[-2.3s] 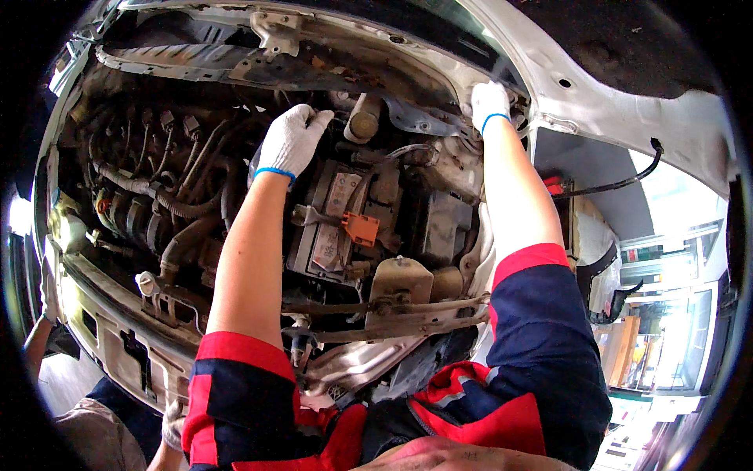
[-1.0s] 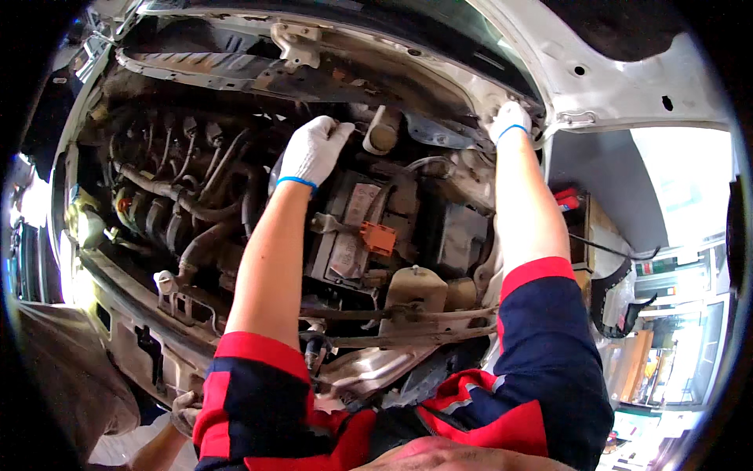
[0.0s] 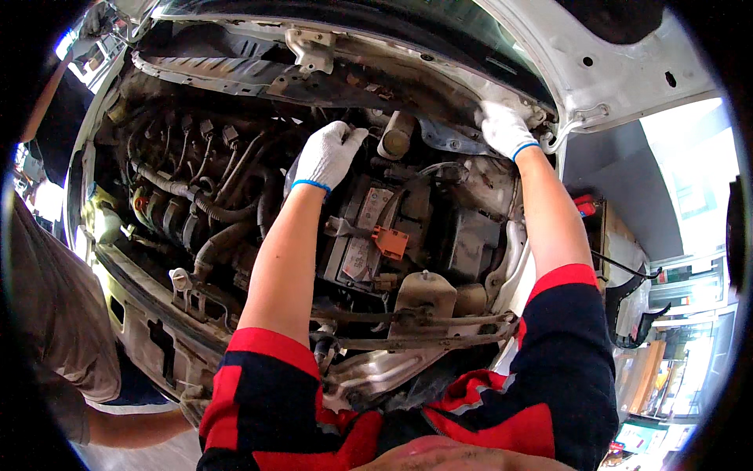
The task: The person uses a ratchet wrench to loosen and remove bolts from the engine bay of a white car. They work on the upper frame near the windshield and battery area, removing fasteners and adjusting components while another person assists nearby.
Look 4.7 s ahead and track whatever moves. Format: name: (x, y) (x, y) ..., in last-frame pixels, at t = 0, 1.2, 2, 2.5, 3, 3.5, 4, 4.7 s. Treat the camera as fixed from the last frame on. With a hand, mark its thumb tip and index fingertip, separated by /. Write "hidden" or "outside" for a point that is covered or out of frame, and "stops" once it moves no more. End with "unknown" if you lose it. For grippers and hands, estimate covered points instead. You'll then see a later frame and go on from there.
ratchet wrench with black handle: hidden hidden (496, 97) (484, 124) (477, 121) (529, 96) (492, 101) (496, 86)
right hand: (486, 117)/(483, 111) (501, 113)/(498, 108) (504, 112)/(503, 111) (499, 126)/(488, 119) (500, 117)/(487, 109) (516, 114)/(509, 107) (497, 118)/(492, 115) (494, 111)/(494, 107)

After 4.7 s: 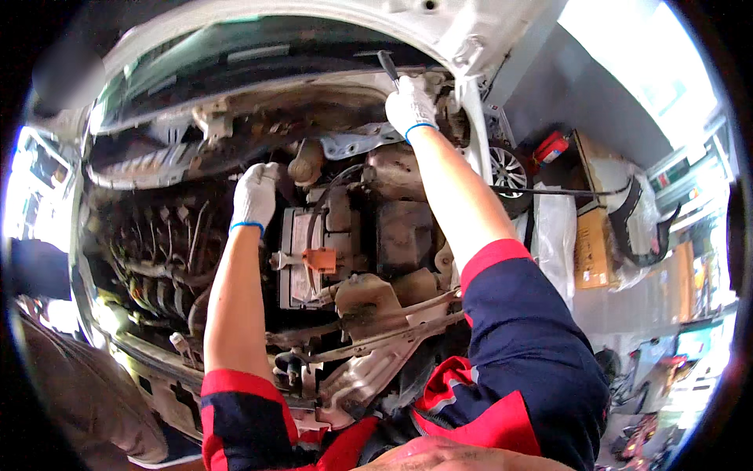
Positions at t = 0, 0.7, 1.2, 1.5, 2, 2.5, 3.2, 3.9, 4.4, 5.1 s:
ratchet wrench with black handle: (391, 71) (365, 84) (389, 72) (403, 67) hidden hidden (409, 68) (396, 64) hidden hidden
black hood prop rod: (562, 192) (608, 182) (530, 46) (572, 65) (555, 59) (560, 67) (565, 72) (560, 77) (558, 78) (528, 126)
left hand: (275, 163)/(273, 174) (570, 199)/(558, 195) (511, 92)/(487, 95) (545, 108)/(524, 106) (532, 94)/(512, 96) (538, 102)/(514, 94) (542, 112)/(520, 107) (538, 115)/(517, 109) (536, 117)/(513, 112) (278, 183)/(276, 182)
right hand: (398, 95)/(400, 91) (383, 101)/(379, 99) (402, 107)/(401, 105) (398, 98)/(396, 97) (397, 110)/(396, 109) (398, 109)/(397, 107) (403, 110)/(401, 109) (401, 107)/(400, 107) (401, 106)/(400, 106) (376, 103)/(375, 102)

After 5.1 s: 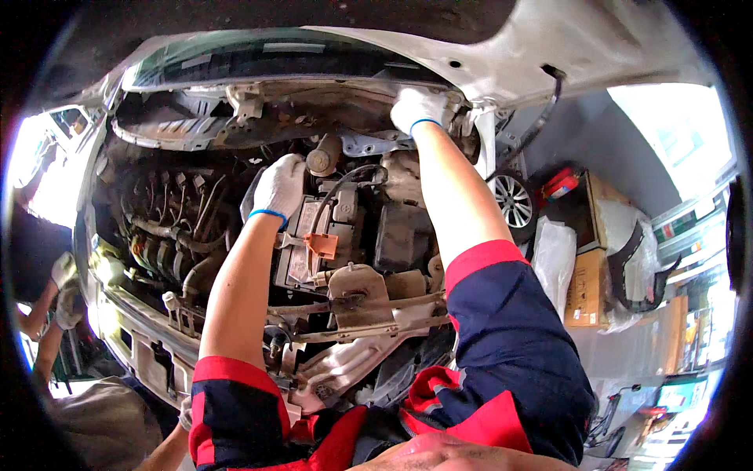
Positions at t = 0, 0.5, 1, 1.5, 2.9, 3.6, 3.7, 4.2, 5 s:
ratchet wrench with black handle: hidden (469, 72) (429, 94) (420, 121) (463, 81) (439, 112) (440, 101) (300, 209) (295, 219)
left hand: (302, 163)/(300, 162) (322, 158)/(320, 155) (317, 161)/(316, 161) (315, 161)/(314, 159) (323, 157)/(322, 154) (318, 161)/(317, 158) (321, 159)/(320, 157) (323, 155)/(311, 129) (307, 143)/(304, 146)
right hand: (406, 109)/(405, 108) (454, 96)/(456, 93) (441, 109)/(439, 113) (438, 114)/(432, 114) (449, 106)/(445, 107) (440, 116)/(444, 117) (446, 107)/(448, 106) (313, 186)/(317, 187) (425, 115)/(440, 113)

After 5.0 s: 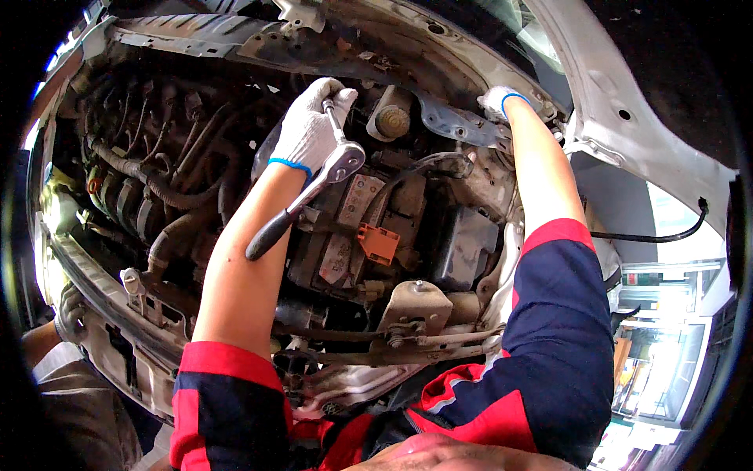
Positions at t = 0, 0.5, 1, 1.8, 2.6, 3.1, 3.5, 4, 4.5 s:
ratchet wrench with black handle: (308, 194) (309, 193) (308, 196) (301, 186) (309, 190) (310, 164) (329, 152) (532, 122) (488, 112)
left hand: (352, 93)/(344, 96) (352, 94)/(343, 97) (351, 95)/(344, 98) (345, 93)/(339, 97) (373, 108)/(366, 112) (420, 87)/(411, 112) (478, 107)/(463, 118) (471, 94)/(456, 96) (444, 88)/(442, 99)
right hand: (475, 102)/(487, 104) (472, 100)/(485, 108) (475, 107)/(488, 107) (479, 104)/(477, 99) (479, 108)/(480, 102) (432, 96)/(432, 84) (456, 161)/(461, 112) (560, 77)/(553, 89) (483, 80)/(492, 92)

